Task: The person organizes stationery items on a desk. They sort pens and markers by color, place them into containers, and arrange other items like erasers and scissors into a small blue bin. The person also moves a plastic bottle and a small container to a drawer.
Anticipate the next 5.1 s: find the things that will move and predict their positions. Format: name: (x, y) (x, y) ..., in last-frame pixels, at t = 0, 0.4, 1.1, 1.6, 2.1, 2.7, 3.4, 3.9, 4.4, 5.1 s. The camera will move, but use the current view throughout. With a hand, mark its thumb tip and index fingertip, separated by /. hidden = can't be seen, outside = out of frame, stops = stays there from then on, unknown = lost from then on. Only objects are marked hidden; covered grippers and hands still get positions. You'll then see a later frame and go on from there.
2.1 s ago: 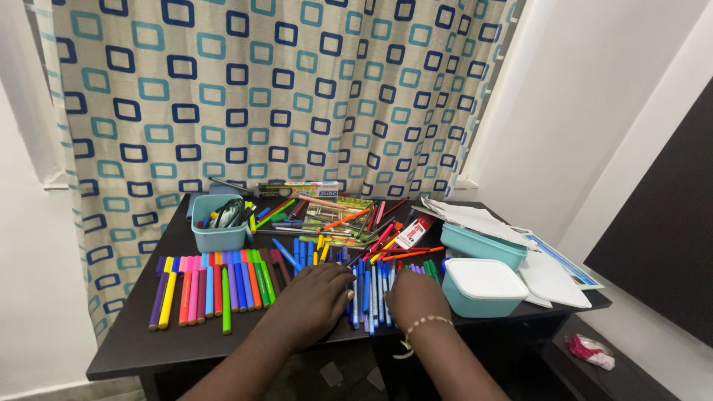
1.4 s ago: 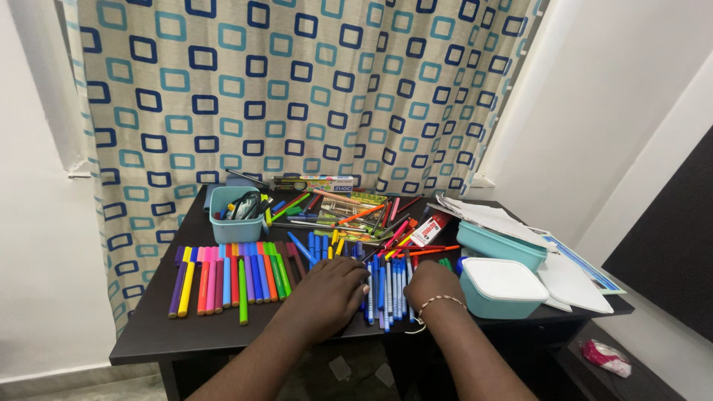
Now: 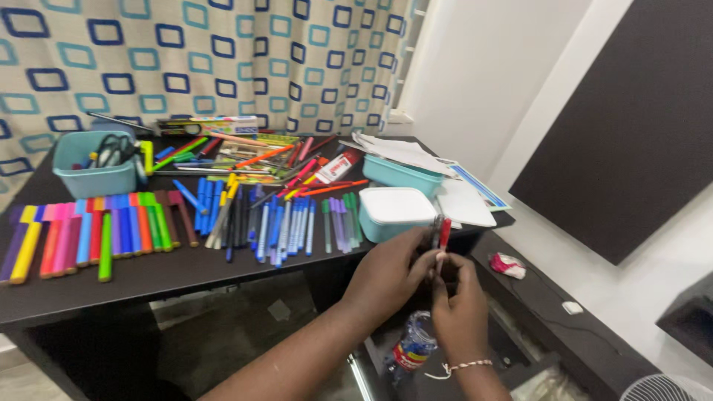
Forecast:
clear plastic bottle with red label: (412, 346) (424, 348) (415, 355) (419, 359) (422, 357) (423, 343) (429, 327) stops
bunch of red and dark capped pens: (441, 243) (445, 285) (450, 300) hidden hidden hidden hidden hidden hidden hidden
left hand: (438, 252)/(430, 231) (453, 285)/(439, 281) (452, 312)/(440, 306) (449, 323)/(443, 310) (442, 324)/(442, 317) (324, 275)/(329, 217) (299, 241)/(289, 214) (275, 228)/(267, 216) (273, 226)/(254, 218) (252, 223)/(237, 219)
right hand: (434, 274)/(440, 258) (447, 316)/(451, 295) (440, 336)/(445, 309) (436, 327)/(445, 306) (440, 323)/(445, 308) (435, 325)/(443, 310) (332, 269)/(328, 240) (295, 226)/(312, 220) (302, 231)/(322, 214) (300, 228)/(320, 212)

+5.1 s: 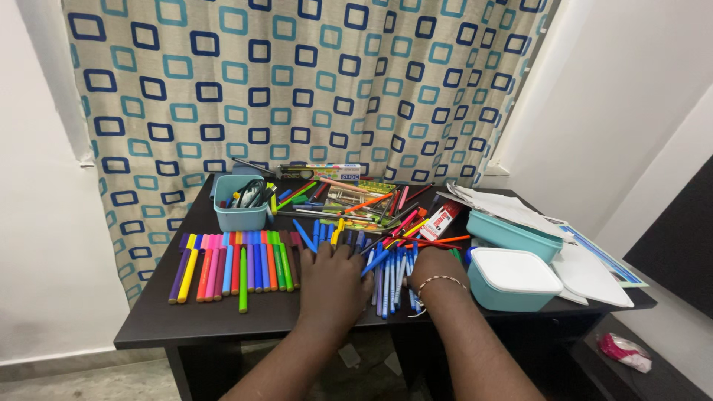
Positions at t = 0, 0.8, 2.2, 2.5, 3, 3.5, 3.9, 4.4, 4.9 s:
bunch of blue ballpoint pens: (390, 281) (399, 274) (402, 268) (405, 269) (404, 267) (403, 254) (391, 233) (394, 248) (394, 252)
blue ballpoint pen: hidden hidden hidden hidden hidden hidden hidden (413, 257) (446, 231)
left hand: (371, 276)/(356, 270) (397, 285)/(380, 279) (406, 282)/(381, 261) (398, 275)/(384, 258) (401, 276)/(382, 251) (393, 260)/(382, 244) (395, 254)/(385, 255) (390, 266)/(378, 263) (385, 268)/(379, 257)
right hand: (405, 283)/(424, 268) (404, 284)/(425, 269) (416, 275)/(427, 269) (418, 277)/(426, 271) (419, 273)/(426, 271) (409, 278)/(424, 271) (405, 280)/(423, 272) (404, 280)/(423, 268) (437, 263)/(446, 258)

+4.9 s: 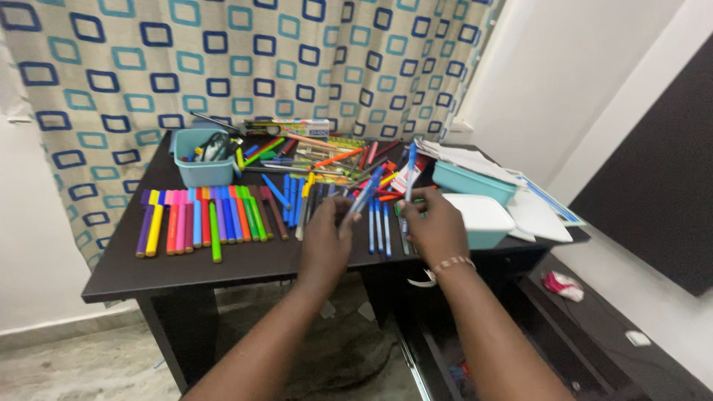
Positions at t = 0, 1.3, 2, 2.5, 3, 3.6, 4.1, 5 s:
clear plastic bottle with red label: (468, 376) (494, 350) (500, 349) (504, 338) (506, 338) (509, 324) (507, 332) (488, 342)
bunch of blue ballpoint pens: (362, 200) (369, 189) (507, 295) (502, 306) (500, 311) hidden hidden hidden
left hand: (354, 213)/(348, 203) (370, 204)/(367, 197) (509, 300)/(513, 292) (505, 313)/(502, 309) (510, 316)/(508, 308) (503, 320)/(501, 303) (491, 314)/(494, 297) (373, 254)/(367, 218)
right hand: (403, 206)/(412, 203) (481, 332)/(502, 313) (481, 335)/(504, 314) (483, 331)/(506, 305) (481, 328)/(503, 305) (490, 322)/(501, 306) (482, 327)/(500, 308) (475, 325)/(507, 312)

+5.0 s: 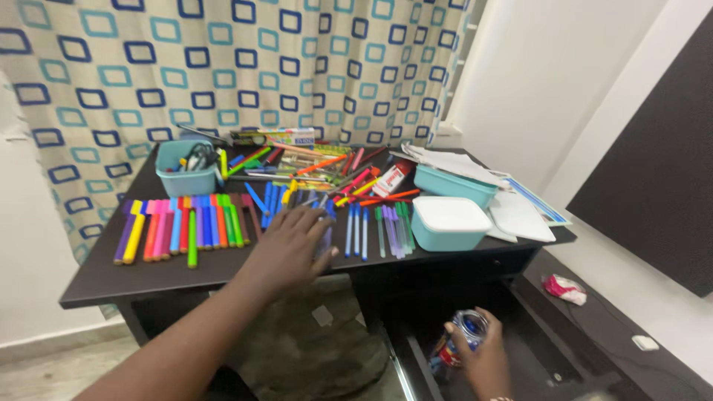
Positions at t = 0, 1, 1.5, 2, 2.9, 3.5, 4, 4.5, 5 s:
clear plastic bottle with red label: (459, 340) (431, 322) stops
pair of blue ballpoint pens: (353, 229) (353, 229) (338, 217) (346, 220) (310, 202) stops
blue ballpoint pen: (364, 233) (364, 233) hidden hidden hidden (350, 222) (349, 235) (493, 292) (482, 313)
left hand: (338, 251)/(333, 216) (297, 219)/(287, 189) (299, 217)/(288, 189) (300, 217)/(288, 192) (293, 218)/(283, 229) (293, 220)/(284, 224) (296, 220)/(287, 223) (297, 220)/(287, 222) (302, 219)/(290, 224)
right hand: (450, 323)/(483, 311) (322, 249)/(328, 241) (331, 235)/(331, 229) (339, 231)/(346, 224) (299, 232)/(303, 221) (338, 243)/(344, 235) (346, 250)/(358, 233) (485, 292)/(480, 286) (480, 306)/(477, 303)

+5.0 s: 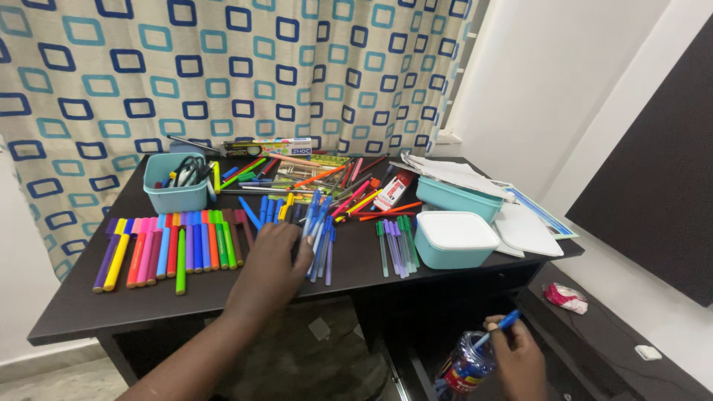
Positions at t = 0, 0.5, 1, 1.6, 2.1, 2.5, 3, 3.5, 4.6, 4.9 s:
clear plastic bottle with red label: (466, 365) (474, 367) (477, 363) (483, 367) (488, 369) (485, 371) (481, 382) (480, 381) (462, 366) (464, 361)
pair of blue ballpoint pens: (315, 218) (313, 211) (415, 274) (487, 312) (494, 325) (494, 327) (498, 337) (485, 338) hidden hidden
left hand: (310, 242)/(297, 247) (309, 236)/(297, 239) (405, 298)/(391, 291) (488, 328)/(472, 326) (493, 340)/(484, 331) (498, 341)/(488, 311) (510, 351)/(496, 325) (493, 341)/(482, 331) (388, 322)/(403, 297) (337, 272)/(332, 240)
right hand: (495, 325)/(491, 320) (492, 340)/(487, 327) (444, 368)/(478, 323) (450, 374)/(480, 332) (449, 379)/(482, 337) (451, 380)/(481, 342) (451, 387)/(473, 355) (449, 383)/(475, 337) (446, 371)/(476, 331) (450, 366)/(481, 335)

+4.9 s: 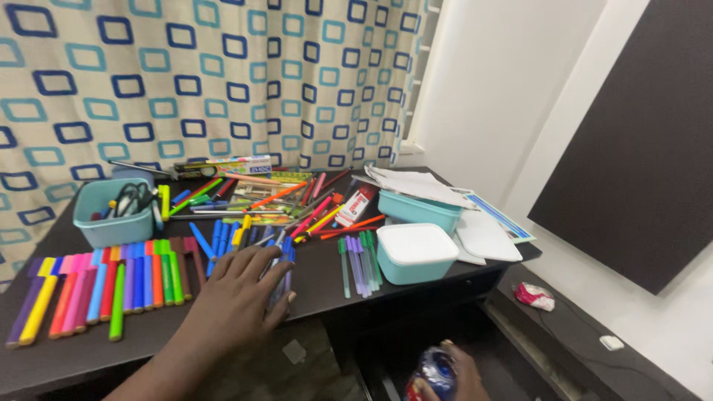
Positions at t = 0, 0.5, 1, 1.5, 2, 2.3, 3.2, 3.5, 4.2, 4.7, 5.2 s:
clear plastic bottle with red label: (432, 374) (438, 358) hidden hidden hidden hidden hidden hidden hidden hidden hidden
pale blue pens with blue caps: (271, 265) (271, 265) (271, 265) (271, 265) (271, 265) (271, 265) (277, 273) (285, 280) (279, 277) (288, 278) (292, 266)
left hand: (290, 296)/(284, 263) (271, 271)/(248, 236) (279, 283)/(264, 256) (255, 282)/(246, 261) (247, 280)/(244, 258) (251, 288)/(255, 261) (282, 321)/(273, 300) (270, 323)/(278, 312) (259, 311)/(265, 298) (280, 314)/(275, 311) (291, 289)/(285, 292)
right hand: (420, 381)/(449, 345) (421, 353)/(441, 329) (327, 290)/(329, 272) (304, 258)/(295, 243) (302, 260)/(288, 258) (300, 261)/(287, 257) (298, 257)/(290, 256) (303, 259)/(293, 260) (305, 259)/(294, 258) (304, 256)/(294, 257) (311, 261)/(300, 256)

